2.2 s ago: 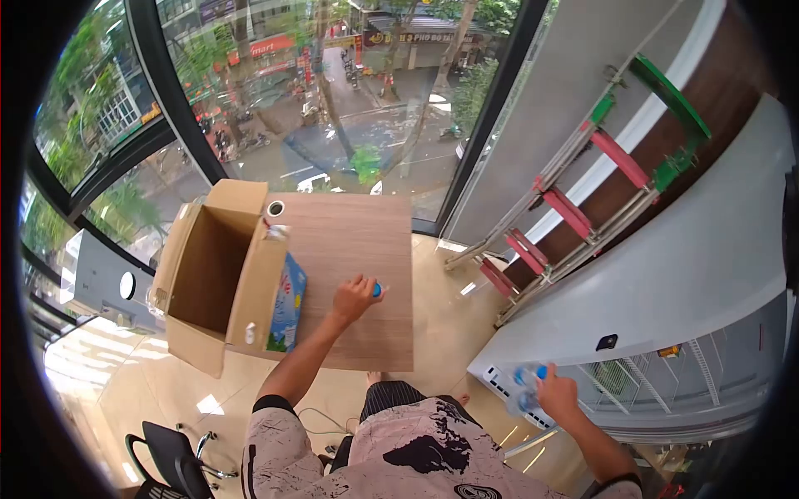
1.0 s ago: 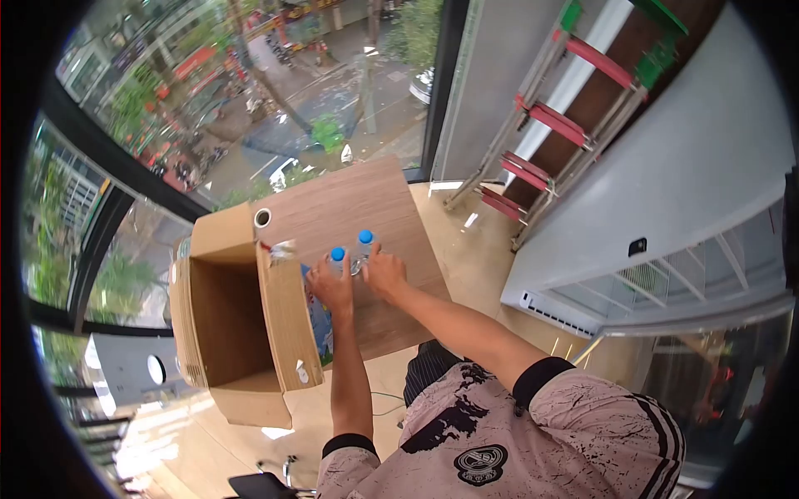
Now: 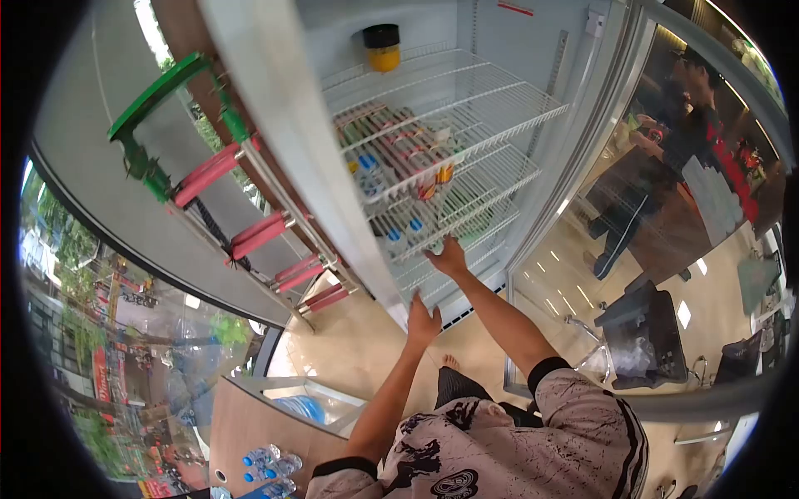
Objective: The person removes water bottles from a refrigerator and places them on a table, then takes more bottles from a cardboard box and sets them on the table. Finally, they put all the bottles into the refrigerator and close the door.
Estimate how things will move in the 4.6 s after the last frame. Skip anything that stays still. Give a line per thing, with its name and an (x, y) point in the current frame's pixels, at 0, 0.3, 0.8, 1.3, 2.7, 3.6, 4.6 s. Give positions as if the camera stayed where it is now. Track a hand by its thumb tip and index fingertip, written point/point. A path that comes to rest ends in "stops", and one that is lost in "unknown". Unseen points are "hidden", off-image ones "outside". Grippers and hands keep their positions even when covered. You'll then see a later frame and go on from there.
blue-capped water bottle: (395, 238) (392, 239) (422, 265) (397, 386) outside (301, 498) outside
blue-capped water bottle: (416, 230) (414, 232) (483, 285) (442, 443) outside (306, 486) (291, 494)
left hand: (433, 306)/(421, 295) (412, 240)/(385, 235) (430, 269)/(408, 253) (412, 392)/(396, 368) outside (313, 491)/(295, 491) outside
right hand: (424, 253)/(438, 232) (410, 246)/(413, 223) (472, 291)/(488, 274) (451, 446)/(451, 420) outside (312, 491)/(300, 477) outside/(285, 488)

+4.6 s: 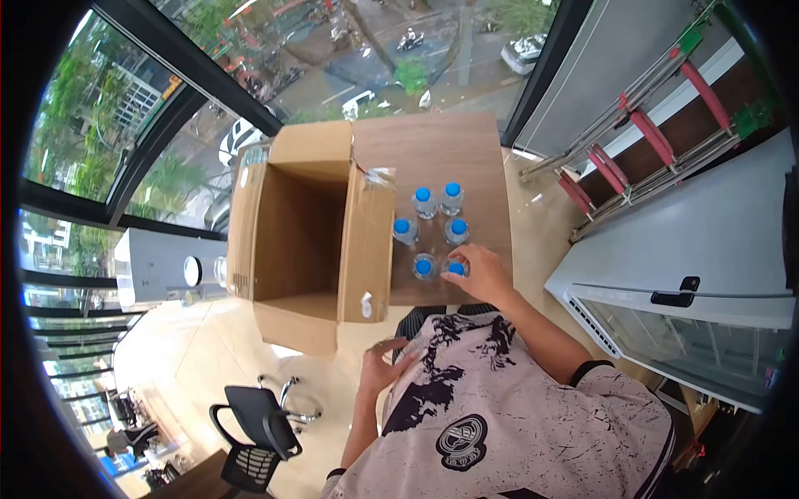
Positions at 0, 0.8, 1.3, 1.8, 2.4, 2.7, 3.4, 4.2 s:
open cardboard box: (310, 237) (310, 237) (310, 237) (316, 232) (332, 238) (342, 265) (324, 292) (365, 263)
blue-capped water bottle: (423, 267) (432, 288) (483, 349) (332, 318) (284, 297) (336, 285) hidden hidden
left hand: (414, 354)/(405, 344) (436, 296)/(414, 281) (491, 347)/(458, 321) (332, 341)/(299, 310) (345, 346)/(336, 340) (344, 377)/(345, 364) (315, 386)/(296, 366) (296, 330)/(269, 299)
right hand: (448, 276)/(455, 256) (461, 288)/(468, 260) (497, 362)/(452, 318) (360, 299)/(343, 279) (299, 293)/(317, 281) (345, 299)/(355, 292) (380, 294)/(377, 279) (365, 286)/(362, 277)

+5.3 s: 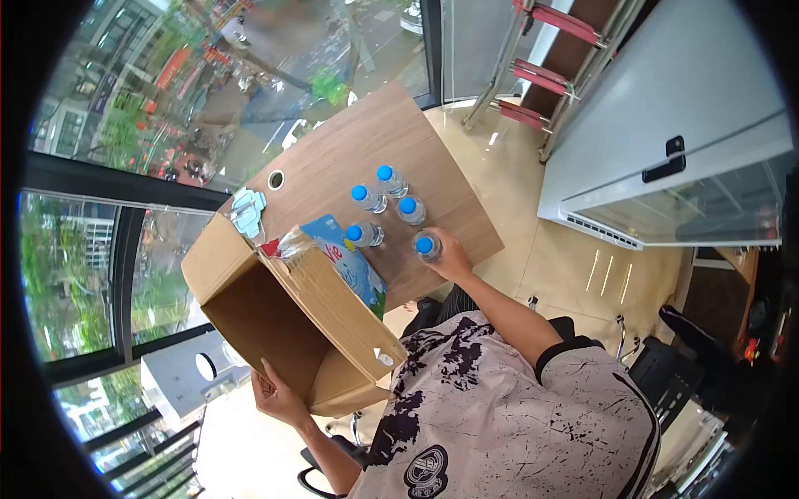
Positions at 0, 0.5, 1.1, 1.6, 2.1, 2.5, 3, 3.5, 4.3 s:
blue-capped water bottle: (428, 246) (414, 266) (218, 425) (274, 357) (322, 313) (337, 300) (342, 295) (343, 291) hidden
left hand: (265, 365)/(260, 357) (266, 360)/(254, 354) (272, 351)/(254, 341) (281, 353)/(255, 339) (283, 364)/(260, 347) (288, 367)/(265, 351) (287, 366)/(263, 349) (288, 368)/(263, 351) (281, 372)/(266, 362)
right hand: (421, 258)/(428, 231) (416, 288)/(416, 230) (280, 408)/(251, 377) (314, 352)/(306, 319) (326, 297)/(320, 287) (336, 289)/(336, 283) (336, 269)/(339, 264) (336, 265)/(340, 260) (448, 190)/(457, 168)

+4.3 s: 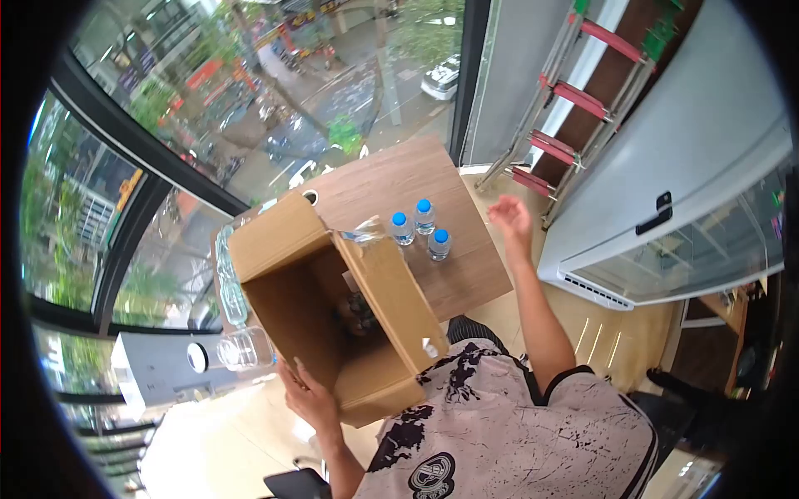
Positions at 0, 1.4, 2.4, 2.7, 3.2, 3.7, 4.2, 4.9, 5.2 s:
open cardboard box: (337, 309) (331, 297) (331, 304) (330, 310) (335, 309) (328, 312) (331, 310) (312, 319) (309, 324)
blue-capped water bottle: (438, 243) (344, 295) (369, 301) hidden hidden hidden hidden hidden hidden
blue-capped water bottle: (424, 216) (424, 216) (424, 216) (424, 216) (424, 216) (423, 215) (436, 172) (309, 319) hidden
left hand: (298, 367)/(282, 356) (303, 355)/(290, 347) (311, 367)/(291, 352) (304, 365)/(288, 350) (300, 372)/(285, 362) (301, 377)/(285, 367) (308, 372)/(283, 359) (309, 362)/(284, 350) (318, 369)/(291, 355)
right hand: (482, 222)/(490, 206) (344, 310)/(323, 300) (353, 289)/(347, 273) (330, 321)/(326, 311) (454, 216)/(461, 205) (416, 230)/(430, 207) (439, 188)/(444, 143) (353, 296)/(336, 283) (345, 278)/(342, 271)

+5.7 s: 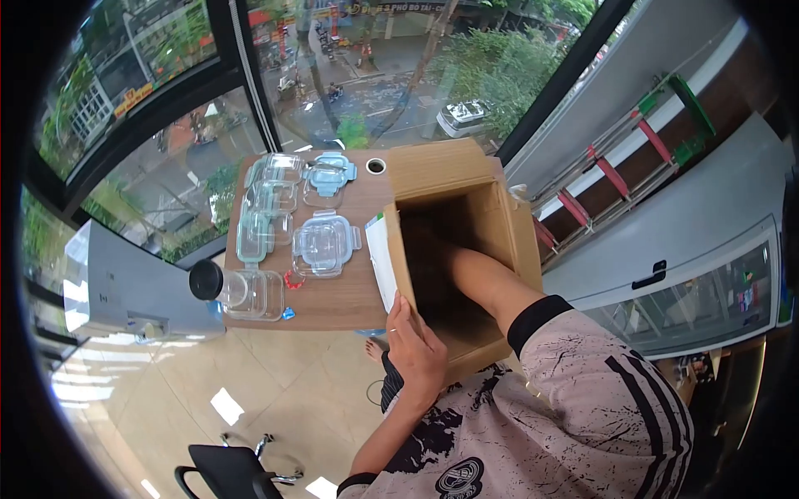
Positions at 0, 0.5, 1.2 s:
right hand: (395, 235)/(395, 232) (382, 228)/(383, 219) (511, 185)/(513, 180)

